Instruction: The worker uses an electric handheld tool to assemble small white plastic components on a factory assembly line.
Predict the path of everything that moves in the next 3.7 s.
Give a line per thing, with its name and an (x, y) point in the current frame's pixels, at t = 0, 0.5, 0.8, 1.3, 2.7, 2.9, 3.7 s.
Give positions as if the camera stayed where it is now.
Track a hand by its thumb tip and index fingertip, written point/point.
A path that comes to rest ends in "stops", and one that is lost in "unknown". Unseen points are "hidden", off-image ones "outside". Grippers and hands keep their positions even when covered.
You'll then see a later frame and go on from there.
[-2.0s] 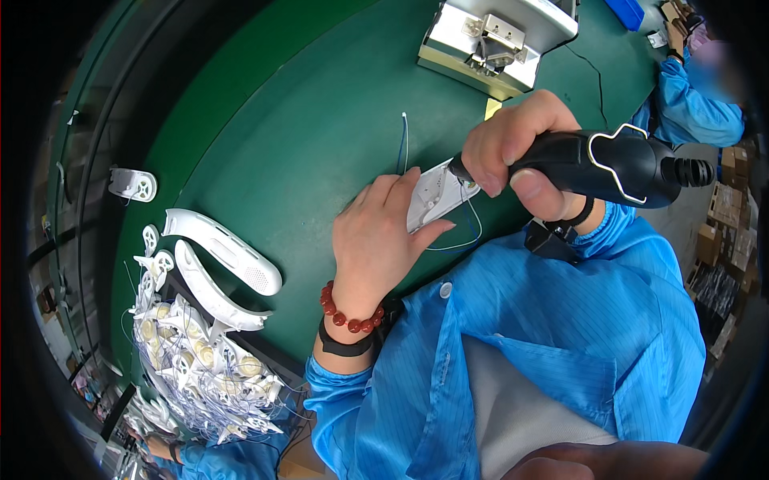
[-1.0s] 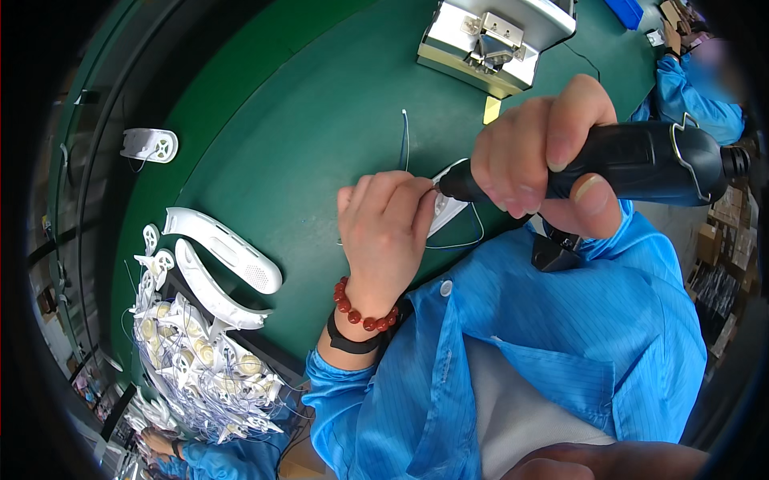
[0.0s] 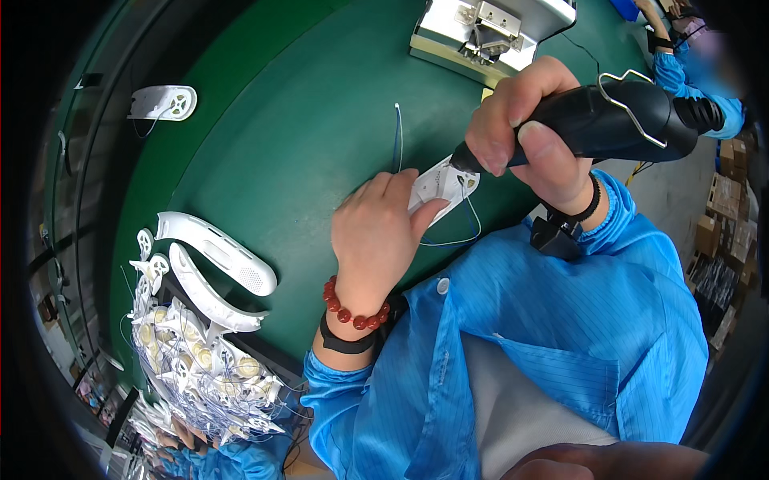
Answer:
black electric screwdriver: (589, 125) (577, 118) (579, 130) (578, 130) (706, 70) (685, 50) (684, 51)
left hand: (437, 202)/(413, 176) (441, 206)/(406, 179) (439, 207)/(405, 181) (436, 207)/(404, 182) (437, 217)/(408, 190) unknown
right hand: (516, 132)/(516, 109) (506, 128)/(504, 105) (499, 147)/(499, 116) (497, 145)/(494, 120) (681, 27)/(661, 16) outside outside/(624, 2)

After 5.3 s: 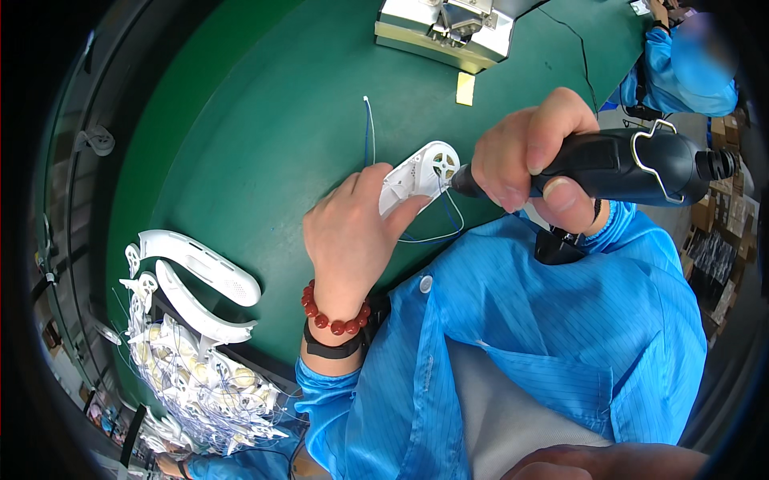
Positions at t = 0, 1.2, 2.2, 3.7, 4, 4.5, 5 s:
black electric screwdriver: (595, 166) (689, 114) outside (570, 235) (569, 231) (578, 214) (515, 67)
left hand: (417, 200)/(387, 177) (420, 206)/(390, 183) (410, 195)/(387, 180) (395, 190)/(392, 182) (393, 186)/(389, 182) (402, 183)/(394, 187) unknown
right hand: (556, 206)/(542, 155) (697, 131)/(661, 76) outside (486, 281)/(481, 222) (488, 285)/(488, 233) (488, 258)/(491, 211) (456, 69)/(466, 62)

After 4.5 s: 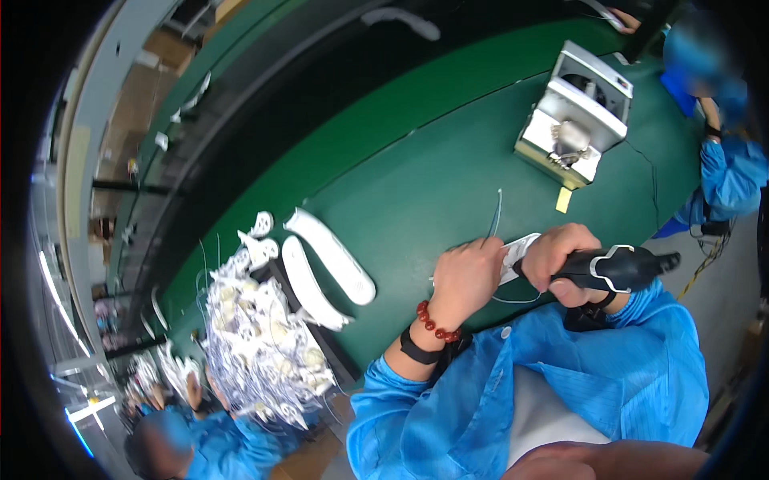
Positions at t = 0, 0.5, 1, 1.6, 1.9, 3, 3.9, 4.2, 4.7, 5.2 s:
black electric screwdriver: (601, 268) (581, 183) (586, 203) (600, 223) (593, 196) (574, 197) (649, 115) (639, 112) (624, 132) (586, 177)
white housing with wired speaker: (505, 260) (304, 54) (347, 98) (399, 77) (399, 77) (399, 77) (399, 77) (399, 77) hidden hidden
white housing with wired speaker: (402, 18) (402, 18) (402, 18) outside outside (417, 297) (486, 262) (486, 263) (500, 247) (492, 251)
left hand: (500, 253)/(493, 255) (282, 96)/(279, 95) (397, 56)/(389, 51) (482, 25)/(481, 22) (496, 60)/(468, 32) (490, 266)/(494, 236) (493, 287)/(485, 243) (493, 286)/(484, 243) (515, 271)/(495, 227) (512, 267)/(485, 229)
right hand: (547, 288)/(553, 262) (548, 181)/(554, 177) (542, 214)/(551, 195) (553, 241)/(561, 212) (559, 200)/(558, 187) (544, 197)/(552, 187) (621, 102)/(616, 96) (606, 102)/(603, 93) (599, 122)/(595, 119) (540, 188)/(540, 178)

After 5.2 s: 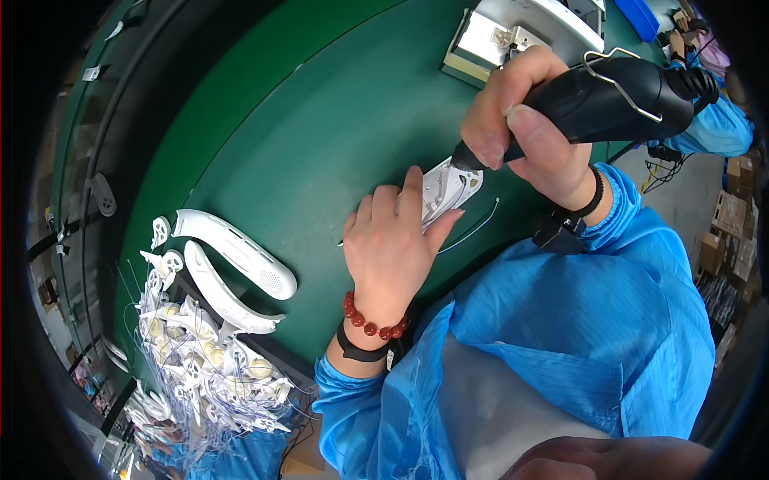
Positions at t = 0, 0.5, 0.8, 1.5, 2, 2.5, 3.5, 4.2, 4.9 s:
black electric screwdriver: (583, 108) (574, 114) (565, 107) (663, 66) (642, 47) (605, 83) (592, 163) (595, 193) (630, 167)
right hand: (509, 121)/(502, 104) (493, 130)/(492, 113) (483, 126)/(485, 111) (660, 41)/(639, 31) (621, 21)/(609, 18) (573, 63)/(561, 66) (533, 177)/(531, 154) (532, 214)/(538, 178) (581, 198)/(571, 150)

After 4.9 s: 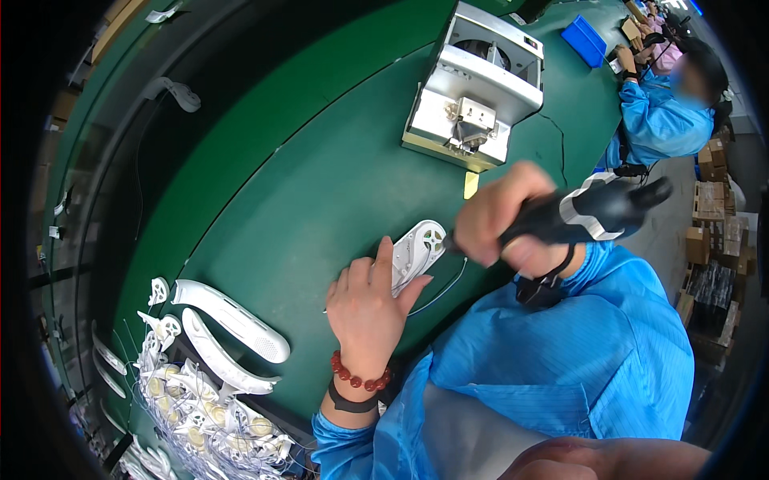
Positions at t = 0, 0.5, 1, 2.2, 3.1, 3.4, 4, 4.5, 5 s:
black electric screwdriver: (565, 217) (583, 104) (567, 90) (483, 238) (492, 255) (499, 234) (498, 156) (480, 172) (487, 176)
white housing with wired speaker: (399, 263) (400, 262) (400, 262) (399, 267) (398, 262) (400, 265) (151, 101) (238, 91) (238, 91)
pair of curved white plastic shells: (109, 364) (109, 364) (109, 364) (109, 364) (109, 364) (109, 364) (109, 364) (109, 364) (118, 268)
left hand: (419, 279)/(387, 242) (423, 280)/(385, 243) (421, 280)/(383, 245) (422, 275)/(385, 243) (417, 275)/(385, 239) (418, 277)/(385, 243) (222, 123)/(141, 88) (249, 118)/(211, 95) (133, 270)/(115, 293)
right hand: (521, 255)/(512, 213) (545, 90)/(542, 78) (531, 78)/(520, 74) (466, 272)/(448, 229) (458, 300)/(447, 254) (430, 278)/(430, 248) (465, 154)/(468, 144) (431, 181)/(440, 167) (431, 190)/(440, 173)

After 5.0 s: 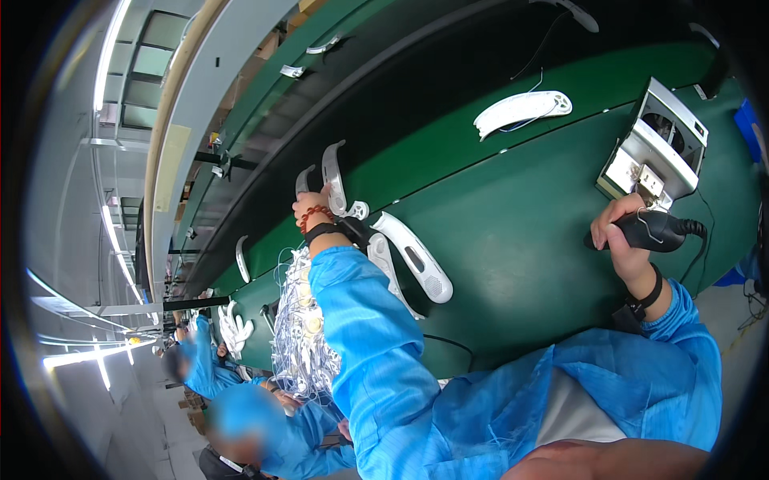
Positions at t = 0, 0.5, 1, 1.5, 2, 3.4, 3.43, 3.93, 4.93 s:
black electric screwdriver: (643, 232) (637, 228) (641, 227) (634, 221) (633, 217) (641, 216) (642, 215) (642, 212) (647, 234)
pair of curved white plastic shells: (320, 180) (318, 178) (331, 167) (233, 209) (298, 326) (328, 328) stops
curved white shell with grille: (415, 256) (415, 256) (415, 256) (415, 256) (415, 256) (437, 246) (445, 241) (514, 256) (512, 265)
left hand: (329, 187)/(300, 196) (331, 168)/(325, 184) (340, 192)/(323, 192) (256, 237)/(250, 245) (305, 350)/(294, 348) (447, 259)/(452, 244) (455, 253)/(458, 242) (537, 281)/(545, 255) (343, 221)/(342, 211)
right hand: (603, 226)/(613, 216) (613, 222)/(621, 210) (617, 221)/(619, 211) (618, 211)/(617, 205) (618, 203)/(615, 201) (615, 208)/(617, 204) (614, 208)/(617, 204) (605, 205)/(608, 203) (614, 225)/(621, 223)

